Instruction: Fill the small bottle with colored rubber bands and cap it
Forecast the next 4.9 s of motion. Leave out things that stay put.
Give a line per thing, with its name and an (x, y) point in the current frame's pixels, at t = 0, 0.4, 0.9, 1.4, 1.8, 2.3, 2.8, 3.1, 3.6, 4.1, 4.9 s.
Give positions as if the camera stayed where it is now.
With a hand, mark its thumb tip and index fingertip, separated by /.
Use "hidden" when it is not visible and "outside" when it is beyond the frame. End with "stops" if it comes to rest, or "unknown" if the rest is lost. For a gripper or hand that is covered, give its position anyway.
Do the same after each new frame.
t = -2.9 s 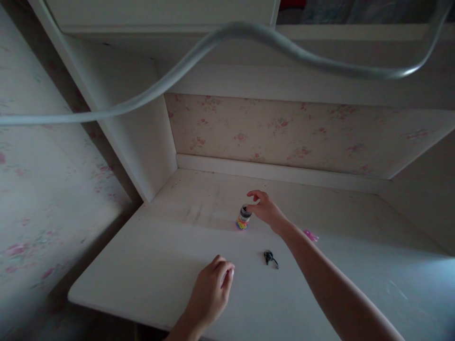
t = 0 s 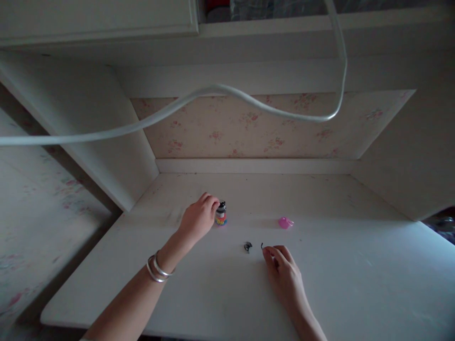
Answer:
black rubber band: (262, 246) (262, 246) (241, 220) (214, 201) hidden hidden hidden hidden hidden hidden hidden
black rubber band: hidden hidden hidden hidden hidden hidden (247, 239) (251, 245) stops
black rubber band: hidden hidden hidden hidden hidden hidden (241, 246) (241, 246) (241, 244) (220, 215) hidden
left hand: (217, 203)/(217, 206) (212, 204)/(218, 201) (205, 251)/(209, 248) (201, 266)/(207, 265) (200, 265)/(206, 264) (202, 266)/(208, 266) (206, 266)/(212, 266) (230, 261)/(233, 260) (238, 246)/(241, 250) (218, 218)/(220, 217) (212, 210)/(216, 206)
right hand: (266, 252)/(264, 253) (265, 252)/(263, 253) (247, 225)/(244, 227) (220, 202)/(219, 205) (226, 199)/(226, 203) (250, 247)/(243, 243) (250, 242)/(247, 243) (252, 247)/(250, 244) (258, 248)/(253, 245) stops

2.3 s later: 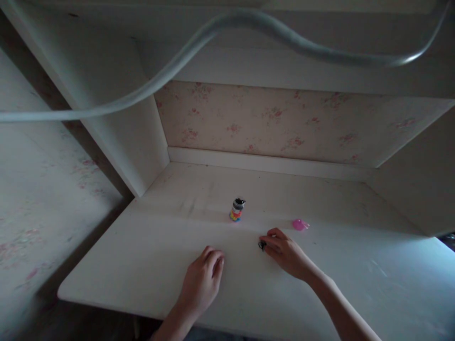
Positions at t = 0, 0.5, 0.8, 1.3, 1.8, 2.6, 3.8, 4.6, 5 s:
black rubber band: hidden (264, 238) (267, 243) (267, 243) (267, 243) (269, 246) (258, 219) hidden hidden
black rubber band: hidden (258, 244) (258, 244) (258, 242) (243, 211) hidden (244, 264) (242, 271) (244, 271)
left hand: (221, 260)/(226, 260) (224, 261)/(230, 261) (248, 257)/(251, 257) (256, 243)/(257, 248) (243, 214)/(243, 213) (237, 206)/(239, 202) (242, 260)/(245, 265) (238, 268)/(242, 272) (239, 268)/(242, 272)
right hand: (267, 245)/(259, 241) (268, 241)/(263, 241) (269, 245)/(265, 243) (276, 248)/(269, 244) (274, 245)/(269, 245) (276, 245)/(270, 245) (265, 221)/(261, 222) (240, 199)/(239, 206) (237, 197)/(239, 207)

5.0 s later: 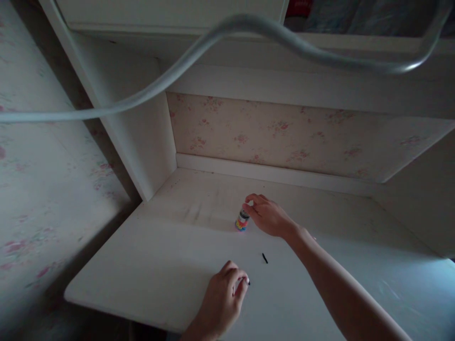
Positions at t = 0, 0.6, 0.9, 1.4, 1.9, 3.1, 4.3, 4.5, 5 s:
black rubber band: (250, 283) (250, 283) (248, 280) (247, 213) hidden hidden hidden hidden hidden
left hand: (245, 280)/(248, 284) (246, 279)/(248, 284) (246, 277)/(249, 281) (246, 215)/(246, 215) (248, 208)/(249, 205) (225, 262)/(227, 262) (223, 264)/(226, 262) (223, 264)/(226, 262) (227, 261)/(227, 256)
right hand: (244, 206)/(245, 216) (258, 198)/(250, 206) (278, 211)/(264, 215) (275, 262)/(271, 259) (277, 261)/(271, 261) (270, 250)/(264, 253) (246, 208)/(244, 196) (246, 206)/(245, 196) (287, 220)/(287, 212)

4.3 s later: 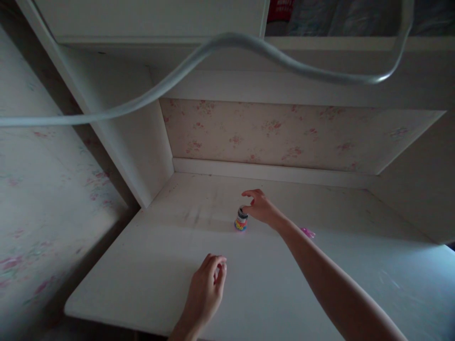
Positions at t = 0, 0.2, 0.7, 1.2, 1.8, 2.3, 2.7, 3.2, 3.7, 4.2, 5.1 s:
small clear bottle of colored rubber bands: (242, 220) (242, 220) (242, 220) (240, 220) (251, 229) (253, 231) (254, 233) (255, 234) (255, 236) (258, 241) (264, 246)
pink bottle cap: (308, 233) (308, 233) (307, 233) (307, 232) (270, 217) (268, 220) (273, 223) (272, 224) (274, 224) (275, 225) (277, 225)
left hand: (224, 266)/(227, 263) (224, 266)/(227, 263) (228, 263)/(228, 257) (250, 226)/(244, 217) (259, 234)/(255, 219) (262, 239)/(258, 223) (263, 241)/(260, 225) (266, 243)/(263, 227) (266, 245)/(263, 228) (267, 250)/(266, 235) (260, 233)/(268, 247)
right hand: (244, 208)/(241, 196) (244, 206)/(243, 196) (285, 217)/(285, 209) (303, 233)/(299, 225) (271, 220)/(261, 209) (269, 208)/(272, 221) (272, 222)/(268, 222) (273, 232)/(263, 214) (273, 227)/(275, 232) (270, 222)/(275, 233) (273, 234)/(263, 228)

